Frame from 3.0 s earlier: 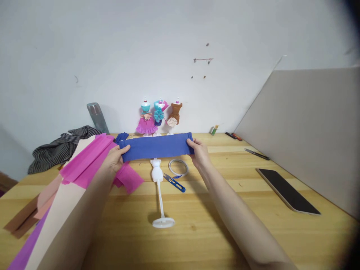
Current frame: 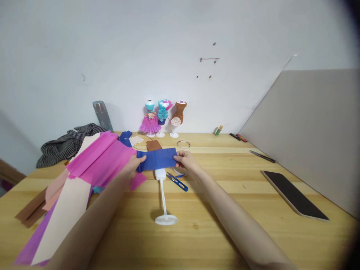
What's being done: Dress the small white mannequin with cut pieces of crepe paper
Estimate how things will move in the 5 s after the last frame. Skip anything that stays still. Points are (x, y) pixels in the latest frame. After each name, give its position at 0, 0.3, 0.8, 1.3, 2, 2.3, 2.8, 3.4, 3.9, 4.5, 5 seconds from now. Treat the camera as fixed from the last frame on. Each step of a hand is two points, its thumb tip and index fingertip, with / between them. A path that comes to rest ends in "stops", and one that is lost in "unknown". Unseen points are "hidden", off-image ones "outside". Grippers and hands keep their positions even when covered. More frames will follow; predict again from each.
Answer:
blue crepe paper strip: (157, 159) (158, 166) (159, 156) (159, 157) (161, 156) (161, 149) stops
small white mannequin on a stand: (163, 187) (163, 188) (162, 167) (162, 157) (166, 162) (169, 168) stops
left hand: (151, 156)/(149, 154) (160, 167)/(158, 162) (162, 153)/(157, 150) (166, 153)/(155, 155) (164, 153)/(156, 152) (154, 146)/(152, 141) (148, 147)/(146, 139) (144, 144)/(145, 136) (144, 144)/(145, 137) (144, 143)/(144, 135) (138, 138)/(139, 134)
right hand: (171, 157)/(175, 160) (164, 167)/(168, 167) (170, 153)/(171, 155) (170, 154)/(170, 156) (174, 150)/(177, 152) (183, 148)/(188, 151) (188, 141)/(194, 145) (197, 149)/(195, 153) (196, 147)/(199, 152) (195, 142)/(197, 148) (198, 142)/(201, 145)

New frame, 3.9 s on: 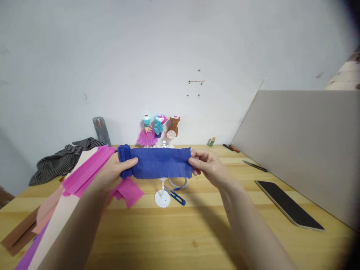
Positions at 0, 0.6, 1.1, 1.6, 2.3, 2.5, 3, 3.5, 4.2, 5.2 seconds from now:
blue crepe paper strip: (156, 163) (155, 163) (154, 161) (153, 163) (154, 163) (153, 163) (151, 168) (151, 165) (153, 165) (156, 172)
left hand: (141, 158)/(142, 151) (141, 157)/(141, 149) (135, 152)/(137, 148) (138, 154)/(138, 150) (138, 154)/(137, 149) (136, 153)/(134, 147) (127, 156)/(129, 154) (134, 157)/(131, 158) (136, 155)/(135, 154) (140, 162)/(138, 157)
right hand: (188, 159)/(191, 164) (187, 155)/(189, 161) (190, 155)/(192, 158) (187, 152)/(187, 155) (189, 152)/(188, 150) (191, 153)/(190, 151) (198, 153)/(194, 155) (191, 156)/(191, 155) (191, 154)/(193, 157) (190, 157)/(190, 158)

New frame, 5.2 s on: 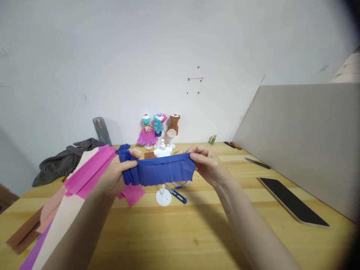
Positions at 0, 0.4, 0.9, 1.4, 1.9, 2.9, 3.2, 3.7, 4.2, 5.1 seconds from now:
blue crepe paper strip: (156, 171) (157, 177) (158, 172) (157, 175) (160, 180) (158, 185) (157, 187) (156, 187) (158, 182) (156, 170)
left hand: (139, 161)/(137, 156) (136, 156)/(140, 162) (152, 169)/(145, 166) (152, 163)/(148, 160) (164, 180)/(158, 169) (164, 175)/(159, 177) (167, 182)/(160, 178) (162, 173)/(158, 179) (158, 171)/(151, 171) (147, 164)/(143, 162)
right hand: (189, 155)/(190, 156) (183, 160)/(184, 161) (185, 160)/(187, 161) (182, 166)/(183, 166) (176, 170)/(179, 171) (168, 175)/(171, 182) (168, 176)/(171, 183) (171, 171)/(174, 175) (173, 169)/(179, 173) (184, 157)/(188, 160)

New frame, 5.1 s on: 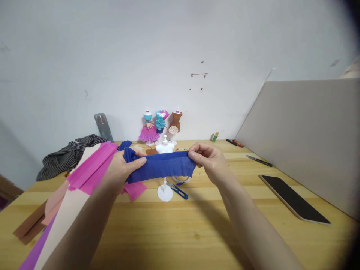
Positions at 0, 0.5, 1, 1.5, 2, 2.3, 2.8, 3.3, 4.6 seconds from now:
blue crepe paper strip: (158, 166) (157, 166) (151, 166) (150, 165) (148, 169) (147, 173) (159, 235) (154, 221) (155, 159)
left hand: (150, 160)/(145, 157) (145, 157)/(141, 153) (133, 157)/(131, 151) (128, 158)/(129, 150) (123, 163)/(125, 157) (111, 180)/(123, 164) (153, 230)/(165, 197) (152, 181)/(148, 199) (152, 159)/(153, 156)
right hand: (187, 153)/(190, 156) (187, 153)/(191, 157) (187, 153)/(192, 158) (187, 153)/(192, 158) (188, 156)/(190, 161) (190, 163)/(192, 168) (165, 192)/(169, 199) (175, 168)/(179, 173) (181, 146)/(178, 147)

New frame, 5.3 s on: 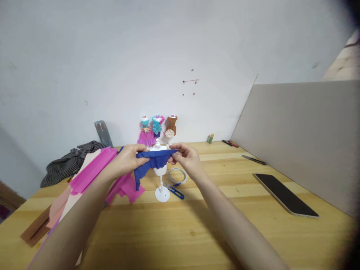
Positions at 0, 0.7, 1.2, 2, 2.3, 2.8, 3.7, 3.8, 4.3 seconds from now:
left hand: (149, 159)/(150, 158) (150, 158)/(147, 158) (150, 159)/(147, 159) (148, 157)/(155, 145) (149, 156)/(155, 147) stops
right hand: (172, 155)/(170, 148) (170, 150)/(168, 146) (171, 151)/(168, 147) (169, 153)/(164, 149) (167, 153)/(164, 149) (166, 152)/(162, 146) (167, 158)/(167, 148) (167, 160)/(166, 149) (160, 169)/(159, 153)

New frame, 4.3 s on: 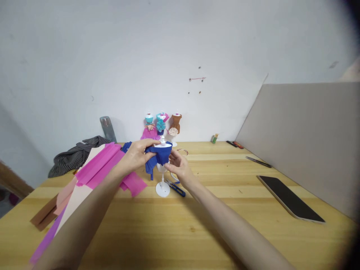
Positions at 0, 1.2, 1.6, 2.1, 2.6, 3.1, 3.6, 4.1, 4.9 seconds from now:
blue crepe paper strip: (159, 155) (157, 158) (152, 160) (157, 156) (157, 157) (158, 156) (159, 155) stops
left hand: (154, 151)/(161, 144) (156, 160)/(158, 137) (149, 161)/(148, 160) (148, 151)/(152, 151) (149, 151)/(155, 149) (147, 152)/(150, 141) (158, 160)/(159, 155) (159, 162)/(157, 154) (165, 159)/(162, 152)
right hand: (164, 165)/(163, 150) (159, 163)/(158, 153) (158, 164)/(157, 155) (156, 166)/(155, 158) (156, 167)/(155, 157) (156, 166)/(155, 159) (156, 164)/(156, 155) (156, 163)/(156, 154) (160, 164)/(158, 158)

